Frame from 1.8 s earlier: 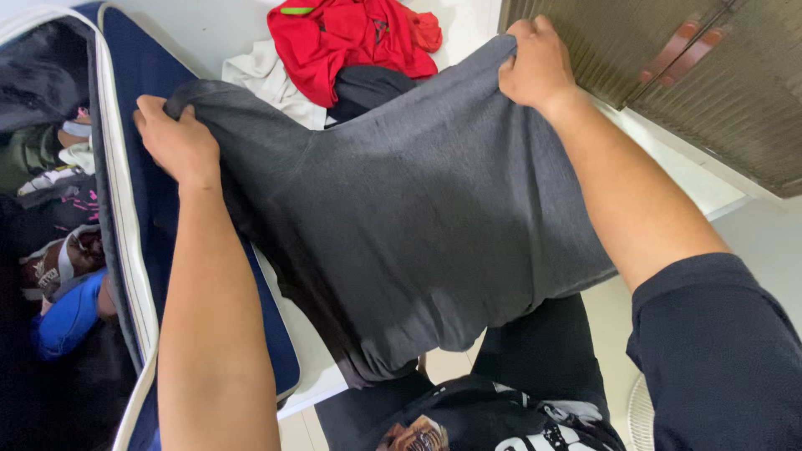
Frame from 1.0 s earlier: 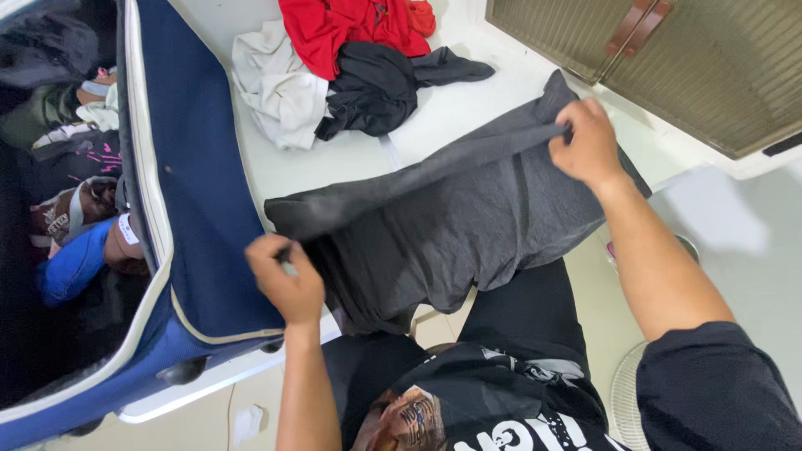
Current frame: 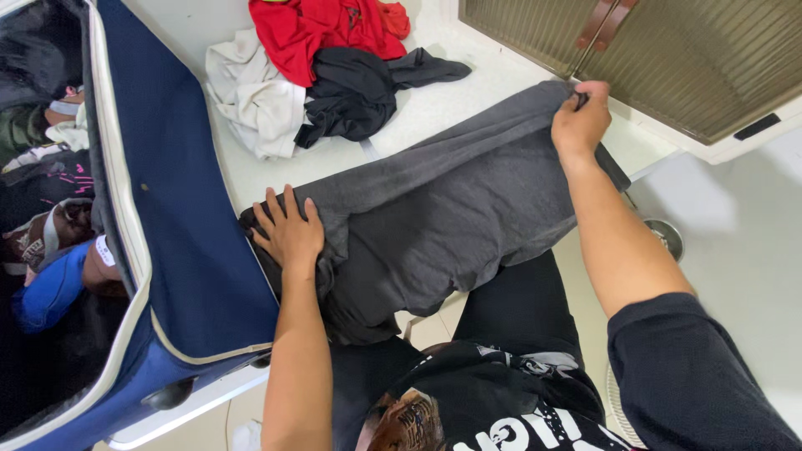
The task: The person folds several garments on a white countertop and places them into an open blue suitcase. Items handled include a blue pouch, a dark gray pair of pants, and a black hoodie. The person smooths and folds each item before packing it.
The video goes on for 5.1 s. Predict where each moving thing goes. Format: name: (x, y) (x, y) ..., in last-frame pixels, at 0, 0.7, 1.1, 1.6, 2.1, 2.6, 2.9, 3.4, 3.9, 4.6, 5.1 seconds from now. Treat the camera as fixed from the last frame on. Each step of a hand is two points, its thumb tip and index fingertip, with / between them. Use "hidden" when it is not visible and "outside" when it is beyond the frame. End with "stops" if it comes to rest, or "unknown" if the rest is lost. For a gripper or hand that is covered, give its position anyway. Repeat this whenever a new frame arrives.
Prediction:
dark gray T-shirt: (426, 213) (436, 211) (437, 210) (438, 209) (438, 192) (442, 196) (442, 190) (449, 192) (446, 191) (449, 193) (448, 185)
left hand: (309, 201)/(286, 185) (369, 228)/(353, 204) (346, 226)/(345, 215) (341, 208)/(323, 194) (331, 171)/(315, 152) (351, 267)/(332, 242) (347, 268)/(337, 250) (336, 304)/(321, 273) (312, 310)/(310, 297) (276, 240)/(251, 222) (289, 243)/(271, 227)
right hand: (573, 97)/(582, 87) (514, 156)/(527, 147) (564, 160)/(568, 160) (490, 149)/(499, 119) (488, 109)/(498, 79) (491, 100)/(504, 74) (441, 144)/(440, 116) (374, 262)/(371, 258) (373, 259)/(369, 255) (351, 193)/(353, 187) (348, 186)/(348, 168)

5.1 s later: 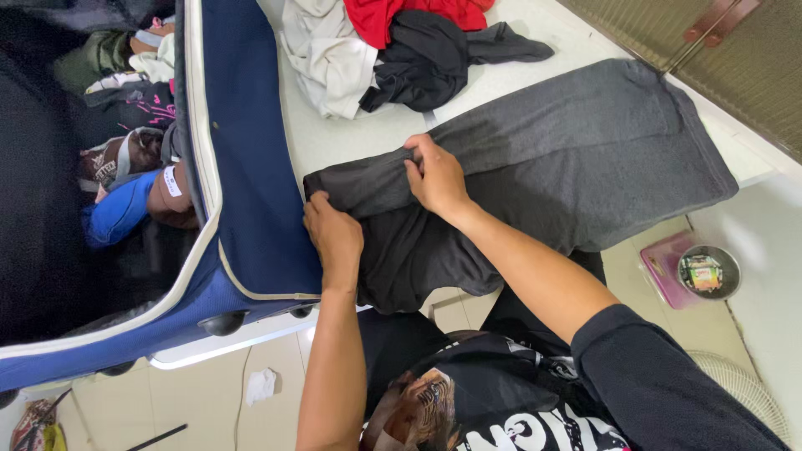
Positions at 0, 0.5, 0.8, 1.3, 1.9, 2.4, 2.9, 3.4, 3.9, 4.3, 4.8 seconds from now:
dark gray T-shirt: (508, 178) (505, 185) (489, 180) (494, 176) (510, 175) (511, 173) (514, 179) (515, 179) (489, 184) (497, 188) (491, 190)
left hand: (339, 209)/(324, 191) (375, 177)/(340, 163) (359, 144)/(327, 129) (352, 161)/(320, 141) (344, 190)/(321, 164) (337, 189)/(317, 160) (339, 197)/(342, 190) (380, 220)/(377, 182) (350, 183)/(348, 164) (342, 183)/(342, 168) (362, 207)/(354, 181)
right hand: (406, 163)/(410, 144) (464, 147)/(474, 127) (475, 131)/(487, 101) (478, 125)/(489, 92) (449, 150)/(458, 135) (410, 174)/(413, 170) (410, 181)/(412, 173) (409, 192)/(409, 184) (568, 143)/(560, 124) (600, 117)/(595, 115) (643, 129)/(661, 126)

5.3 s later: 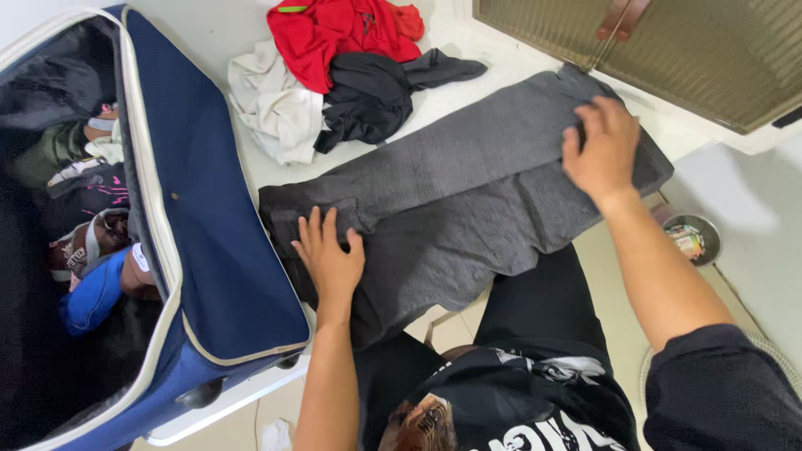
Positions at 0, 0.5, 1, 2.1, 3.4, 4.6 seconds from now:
dark gray T-shirt: (451, 200) (435, 182) (429, 175) (434, 185) (439, 167) (434, 168)
left hand: (352, 233)/(333, 211) (324, 177)/(302, 165) (306, 164)/(284, 146) (395, 303)/(408, 273) (340, 189)/(314, 171) (282, 217)/(274, 211)
right hand: (572, 133)/(583, 113) (491, 120)/(502, 89) (479, 106)/(493, 77) (634, 156)/(657, 152) (565, 132)/(575, 110) (568, 79)/(565, 77)

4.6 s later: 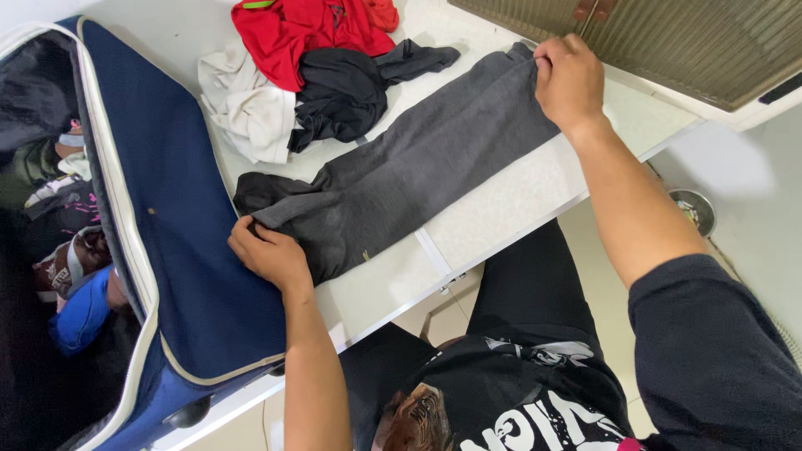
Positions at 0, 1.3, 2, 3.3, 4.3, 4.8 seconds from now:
dark gray T-shirt: (414, 163) (459, 160) (457, 161) (455, 167) (449, 162) (443, 166)
left hand: (259, 224)/(251, 218) (281, 211)/(269, 196) (268, 200)/(255, 200) (324, 277)/(325, 270) (312, 294)/(302, 272) (359, 229)/(340, 215)
right hand: (545, 62)/(542, 59) (405, 189)/(400, 166) (359, 175)/(366, 169) (399, 233)/(385, 226) (389, 238)/(387, 227) (379, 233)/(374, 211)

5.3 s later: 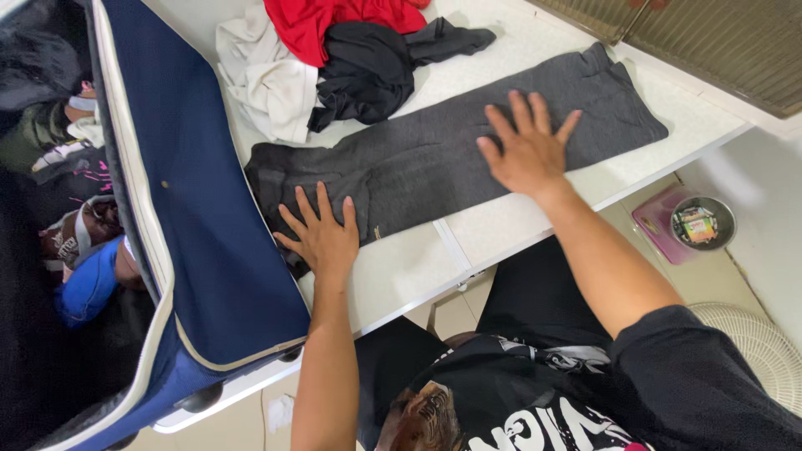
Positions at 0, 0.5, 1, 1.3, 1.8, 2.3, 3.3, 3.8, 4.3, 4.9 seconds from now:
dark gray T-shirt: (451, 158) (450, 157) (448, 159) (449, 162) (448, 160) (431, 167) (401, 174) (400, 177) (390, 181) (390, 179)
left hand: (348, 203)/(320, 185) (392, 184)/(365, 157) (417, 175)/(395, 149) (416, 175)/(395, 151) (416, 175)/(395, 150) (417, 176)/(397, 151) (423, 166)/(407, 161) (426, 153)/(420, 143) (403, 184)/(377, 165) (400, 183)/(367, 160)
right hand: (482, 140)/(490, 108) (545, 120)/(564, 87) (605, 117)/(642, 88) (614, 127)/(658, 111) (604, 116)/(619, 110) (560, 98)/(576, 86) (504, 134)/(509, 126) (507, 134)/(511, 127) (510, 130)/(511, 124) (485, 146)/(501, 127)

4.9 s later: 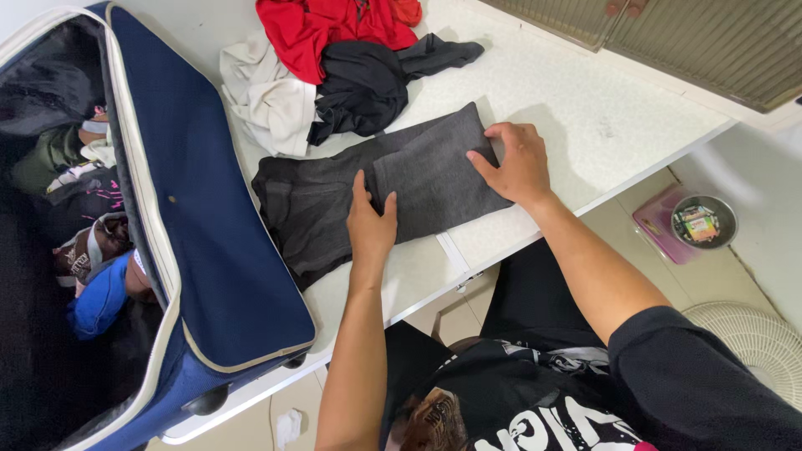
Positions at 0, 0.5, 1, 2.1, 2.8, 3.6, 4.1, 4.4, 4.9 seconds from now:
dark gray T-shirt: (382, 190) (385, 190) (386, 188) (393, 189) (462, 158) (391, 183) (385, 199) stops
left hand: (392, 194)/(359, 173) (386, 157)/(356, 126) (376, 166)/(350, 123) (346, 198)/(320, 177) (383, 212)/(362, 186) (335, 203)/(337, 197) (336, 232)/(314, 198) (376, 217)/(349, 195) (364, 265)/(366, 229)
right hand: (474, 155)/(488, 137) (480, 158)/(487, 139) (479, 157)/(487, 140) (473, 155)/(503, 128) (572, 115)/(595, 125) (405, 164)/(413, 144) (433, 181)/(438, 160) (431, 187)/(433, 163) (430, 188)/(436, 166)

